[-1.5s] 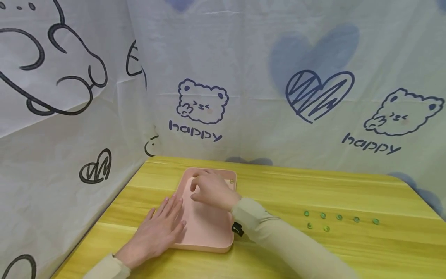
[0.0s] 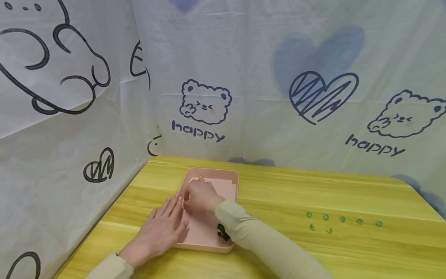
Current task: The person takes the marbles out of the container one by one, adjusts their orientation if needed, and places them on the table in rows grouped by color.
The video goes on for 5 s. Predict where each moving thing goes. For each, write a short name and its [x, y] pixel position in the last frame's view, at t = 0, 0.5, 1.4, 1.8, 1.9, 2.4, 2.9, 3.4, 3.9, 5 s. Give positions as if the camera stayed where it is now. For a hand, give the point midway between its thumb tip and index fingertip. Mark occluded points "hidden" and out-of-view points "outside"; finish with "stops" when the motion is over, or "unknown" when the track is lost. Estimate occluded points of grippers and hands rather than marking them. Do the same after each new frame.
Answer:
yellowish glass marble: hidden hidden [210, 193] [226, 194] [233, 195] [257, 195] [281, 197] [303, 202] [325, 209] [349, 229]
right hand: [186, 199] [188, 196] [209, 192] [224, 193] [231, 194] [253, 195] [275, 197] [295, 200] [316, 206] [339, 226]

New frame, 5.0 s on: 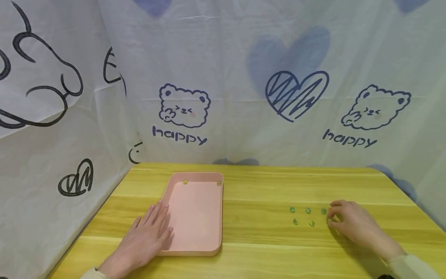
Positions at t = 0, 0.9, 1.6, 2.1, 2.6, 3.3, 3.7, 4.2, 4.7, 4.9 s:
right hand: [320, 218] [319, 221] [319, 221] [310, 213] [287, 204] [257, 193] [238, 184] [220, 180] [214, 180] [214, 181]

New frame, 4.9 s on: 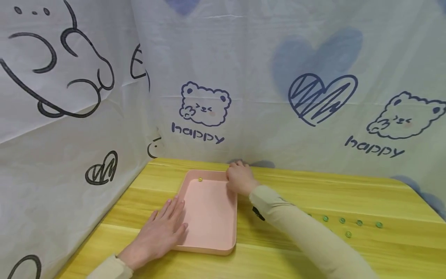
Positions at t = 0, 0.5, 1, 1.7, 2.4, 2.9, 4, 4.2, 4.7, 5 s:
yellowish glass marble: hidden hidden hidden [235, 185] [251, 189] [266, 193] [306, 205] [315, 207] [336, 216] [350, 222]
right hand: [229, 181] [232, 182] [232, 183] [232, 181] [247, 186] [261, 190] [299, 202] [307, 205] [327, 213] [340, 219]

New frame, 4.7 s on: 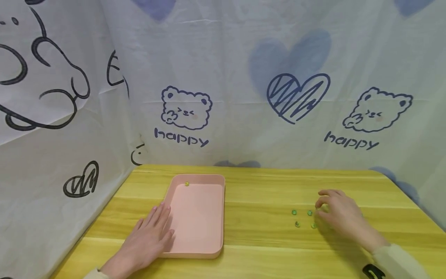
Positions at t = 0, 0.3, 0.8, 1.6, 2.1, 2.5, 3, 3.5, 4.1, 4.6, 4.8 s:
yellowish glass marble: [318, 209] [331, 214] [346, 221] [348, 226] [348, 225] [349, 225] hidden hidden hidden [349, 227] [349, 227]
right hand: [309, 207] [322, 212] [336, 219] [337, 222] [337, 221] [338, 221] [330, 219] [309, 210] [275, 198] [254, 193] [248, 191]

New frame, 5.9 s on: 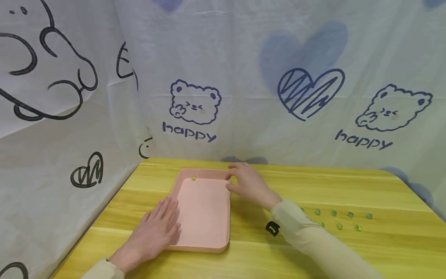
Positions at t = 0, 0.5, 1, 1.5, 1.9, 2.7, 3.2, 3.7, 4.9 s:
yellowish glass marble: [193, 178] [193, 178] [193, 178] [193, 178] hidden hidden hidden [192, 180] [225, 178]
right hand: [225, 180] [213, 179] [205, 175] [193, 174] [191, 174] [193, 174] [190, 173] [192, 178] [222, 177]

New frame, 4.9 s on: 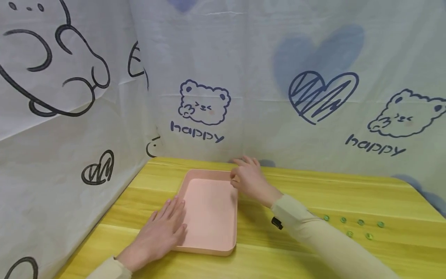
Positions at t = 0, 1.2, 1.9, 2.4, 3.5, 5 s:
yellowish glass marble: [232, 179] [278, 192] [312, 202] [335, 206] [382, 224] [389, 235]
right hand: [229, 179] [273, 192] [305, 201] [328, 205] [369, 220] [377, 231]

